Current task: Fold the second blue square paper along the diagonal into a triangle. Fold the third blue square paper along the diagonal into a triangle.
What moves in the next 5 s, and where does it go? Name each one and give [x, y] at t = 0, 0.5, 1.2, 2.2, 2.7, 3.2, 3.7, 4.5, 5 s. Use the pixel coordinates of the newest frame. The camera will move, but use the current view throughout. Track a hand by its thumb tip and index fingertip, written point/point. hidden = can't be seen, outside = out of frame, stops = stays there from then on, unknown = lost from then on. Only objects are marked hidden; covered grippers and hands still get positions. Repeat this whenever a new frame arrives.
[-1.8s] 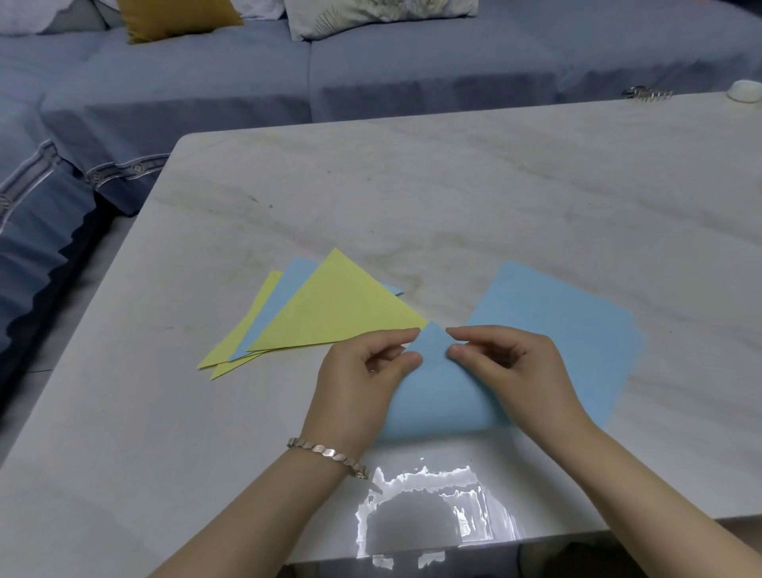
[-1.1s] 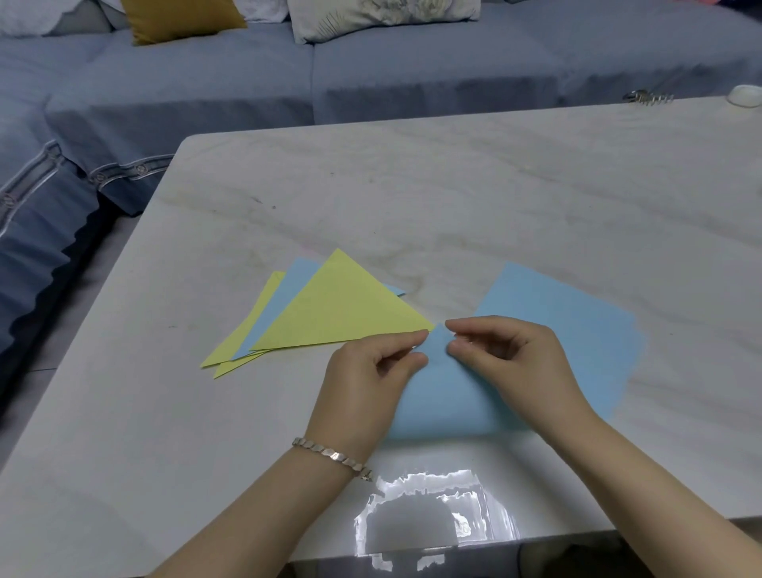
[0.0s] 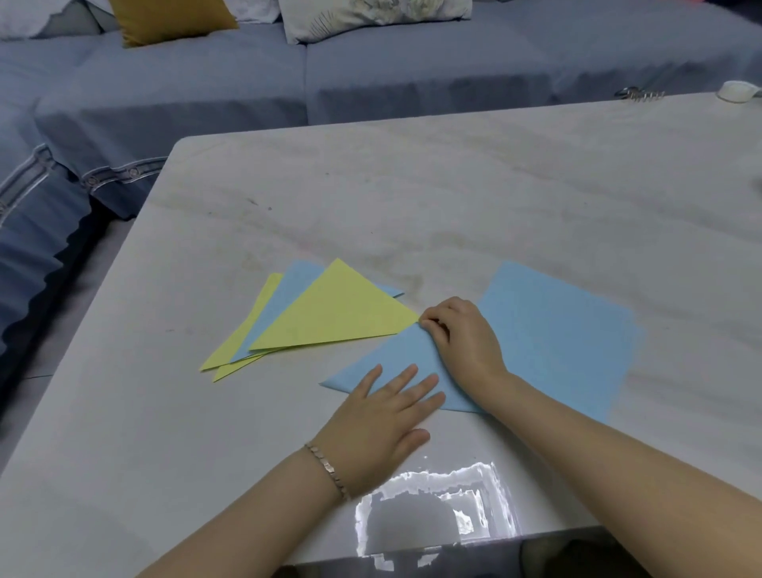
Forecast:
blue origami paper: [414, 364] [408, 373] [410, 369] [437, 375] [395, 308] [332, 306] stops
blue origami paper: [557, 336] [557, 336] [557, 336] [557, 336] [557, 336] [557, 336] [571, 318] [429, 331] [427, 357]
left hand: [428, 427]/[438, 400] [326, 406]/[337, 398] [388, 399]/[399, 381] [410, 385]/[370, 346] [344, 292]/[334, 285] [463, 339]/[447, 311] [496, 332]/[485, 322] [339, 337]/[341, 329] [395, 330]/[396, 330]
right hand: [427, 318]/[420, 321] [427, 318]/[420, 322] [418, 360]/[407, 347] [542, 375]/[552, 349] [515, 412]/[538, 369] [490, 386]/[506, 343] [498, 386]/[513, 352] [469, 382]/[457, 376] [456, 358]/[460, 367]

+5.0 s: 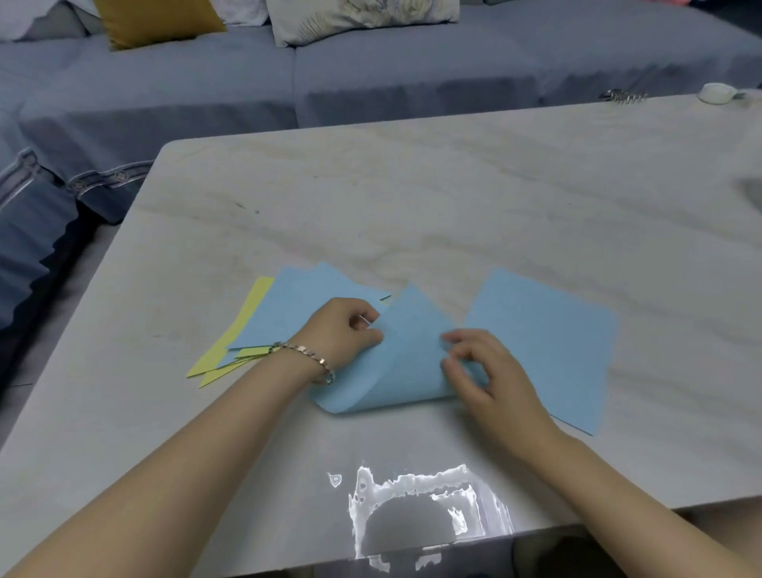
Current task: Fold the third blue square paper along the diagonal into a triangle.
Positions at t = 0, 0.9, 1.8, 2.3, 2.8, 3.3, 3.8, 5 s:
blue origami paper: [402, 360] [417, 392] [426, 400] [430, 398] [427, 385] [420, 375] [395, 381] [418, 377]
left hand: [381, 332]/[381, 332] [403, 357]/[410, 335] [399, 350]/[411, 331] [402, 347]/[415, 323] [401, 332]/[408, 311] [382, 408]/[420, 390] [322, 429]/[363, 410] [377, 399]/[373, 375]
right hand: [440, 359]/[444, 369] [426, 339]/[430, 329] [433, 340]/[429, 329] [435, 335]/[430, 323] [418, 323]/[418, 321] [410, 324]/[403, 332] [409, 327]/[404, 331] [444, 428]/[439, 421]

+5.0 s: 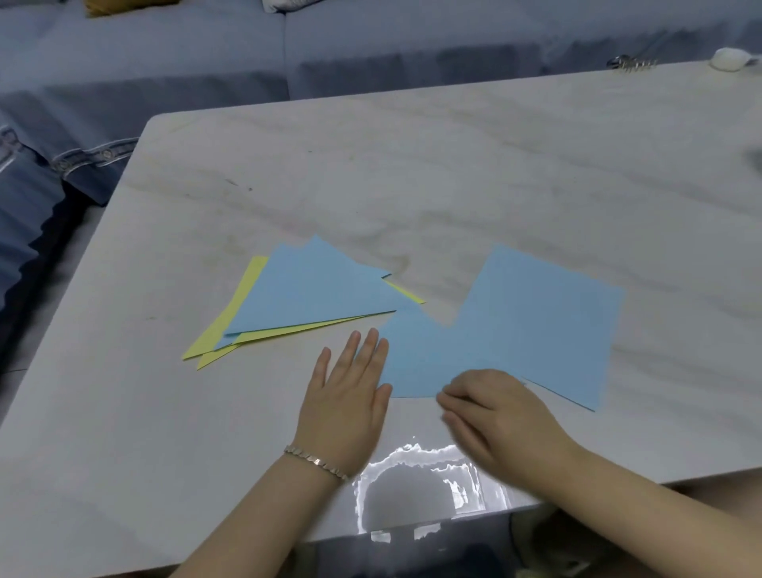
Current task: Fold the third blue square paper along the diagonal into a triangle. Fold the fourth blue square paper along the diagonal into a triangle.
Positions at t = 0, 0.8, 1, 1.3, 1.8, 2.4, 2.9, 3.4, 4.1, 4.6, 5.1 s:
blue origami paper: [421, 355] [424, 361] [424, 347] [332, 305] [320, 305] stops
blue origami paper: [539, 322] [539, 322] [539, 322] [552, 307] [490, 356] [401, 339] [401, 381] [422, 385] [428, 389] [429, 394] [430, 395]
left hand: [378, 378]/[374, 355] [392, 385]/[367, 354] [372, 336]/[358, 347] [289, 288]/[269, 249] [435, 321]/[407, 332] [343, 321]/[355, 315] [368, 341]/[391, 343] [407, 348]/[407, 331] [414, 348]/[420, 329] [414, 351]/[419, 328] [412, 345]/[420, 326]
right hand: [447, 407]/[441, 399] [529, 381]/[535, 343] [528, 378]/[530, 339] [522, 350]/[511, 304] [470, 391]/[447, 366] [468, 401]/[452, 368] [419, 355]/[431, 357] [424, 337]/[443, 317] [437, 338]/[435, 331] stops

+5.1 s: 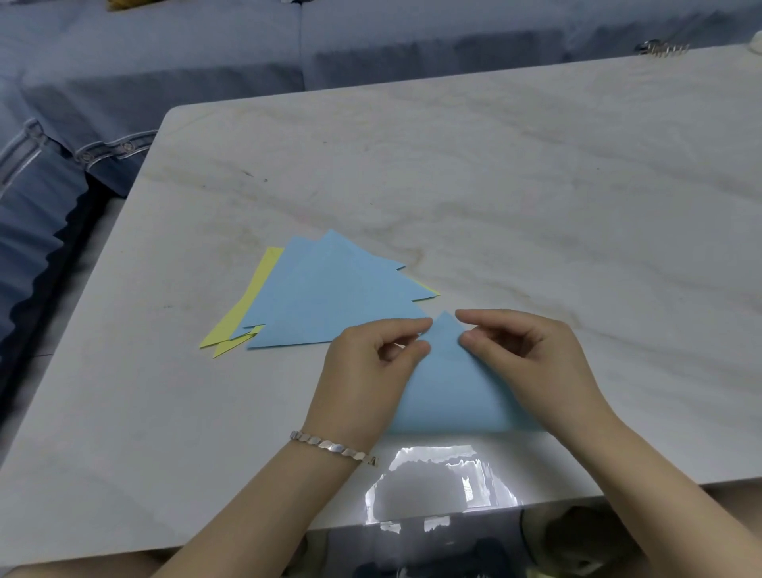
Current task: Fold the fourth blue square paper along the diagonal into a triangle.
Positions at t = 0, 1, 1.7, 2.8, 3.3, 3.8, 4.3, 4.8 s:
blue origami paper: [449, 386] [457, 362] [430, 342] [435, 350] [446, 345] [446, 348] [420, 311] [414, 301]
left hand: [426, 338]/[435, 319] [438, 307]/[445, 295] [444, 398]/[465, 361] [420, 371]/[421, 350] [411, 377]/[413, 354] [407, 361]/[374, 324] [381, 319]/[362, 304] [412, 369]/[389, 315]
right hand: [455, 332]/[453, 318] [440, 295]/[438, 297] [440, 293]/[433, 300] [441, 295]/[436, 290] [468, 401]/[467, 384] [565, 389]/[561, 394] [500, 354]/[486, 329] [394, 391]/[409, 323]

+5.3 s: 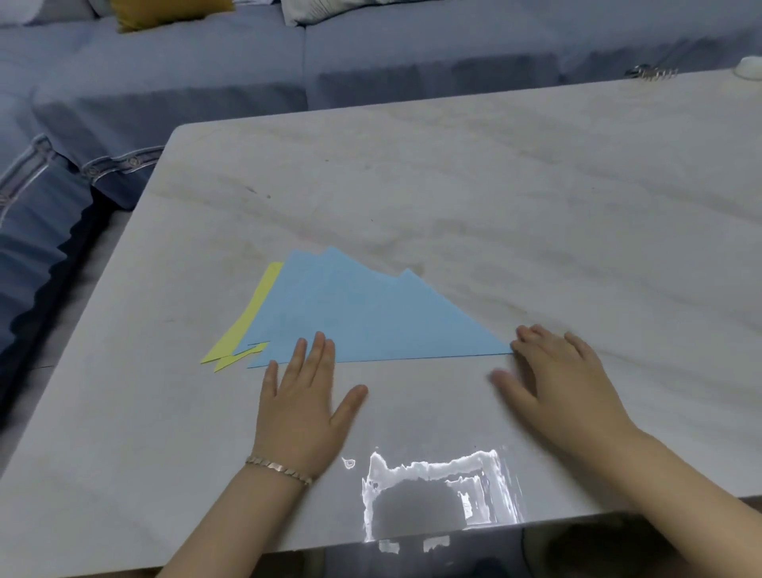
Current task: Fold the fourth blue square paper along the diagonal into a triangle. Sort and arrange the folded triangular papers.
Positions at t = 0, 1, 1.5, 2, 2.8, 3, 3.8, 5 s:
blue origami paper: hidden [337, 296] [337, 296] [337, 296] [337, 296] [337, 296] [384, 295] [437, 336]
blue origami paper: [324, 305] [349, 314] [424, 331] [436, 318] [419, 330] [418, 329] [557, 281] [557, 281]
blue origami paper: [407, 324] [551, 272] [560, 279] [560, 279] [560, 279] [560, 279] [560, 279] hidden
left hand: [364, 389]/[332, 332] [301, 345]/[294, 310] [381, 340]/[386, 321] [429, 396]/[400, 354] [330, 339]/[300, 307] [326, 335]/[287, 290] [327, 338]/[329, 304] [439, 418]/[425, 369]
right hand: [494, 373]/[505, 341] [588, 295]/[614, 266] [436, 353]/[432, 320] [419, 407]/[421, 351] [433, 332]/[463, 274] [424, 345]/[455, 299] [507, 302]/[511, 268] [448, 407]/[455, 370]

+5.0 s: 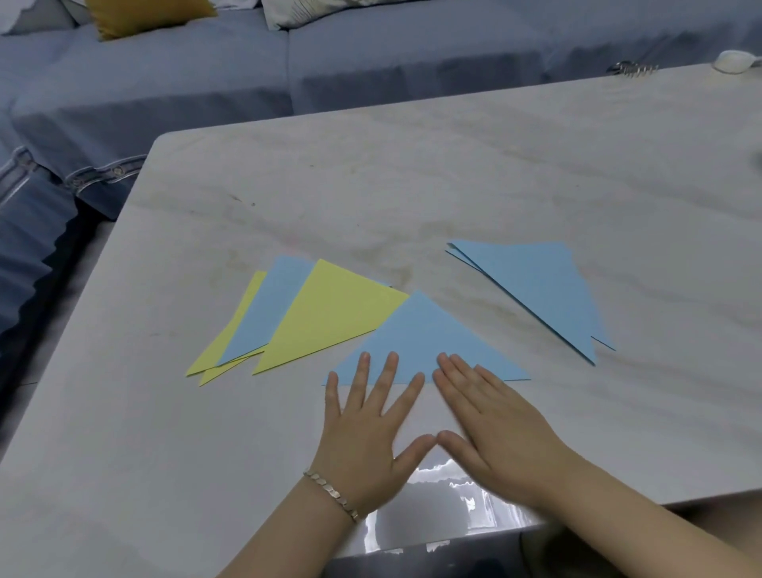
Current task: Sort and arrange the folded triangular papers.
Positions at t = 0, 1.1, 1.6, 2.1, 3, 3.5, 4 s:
blue origami paper: [421, 343] [418, 352] [416, 347] [543, 281] stops
yellow paper triangle: [327, 312] [327, 312] [339, 308] [389, 310] [428, 328] [425, 332] [425, 335]
left hand: [429, 424]/[414, 374] [308, 395]/[307, 397] [307, 346]/[287, 304] [328, 323]/[339, 307] [418, 409]/[414, 344] [478, 391]/[459, 381] [370, 402]/[353, 382]
right hand: [438, 413]/[445, 374] [477, 374]/[486, 345] [444, 338]/[469, 350] [543, 282]/[568, 244] [437, 397]/[444, 358] [500, 386]/[518, 353] [497, 387]/[515, 356]

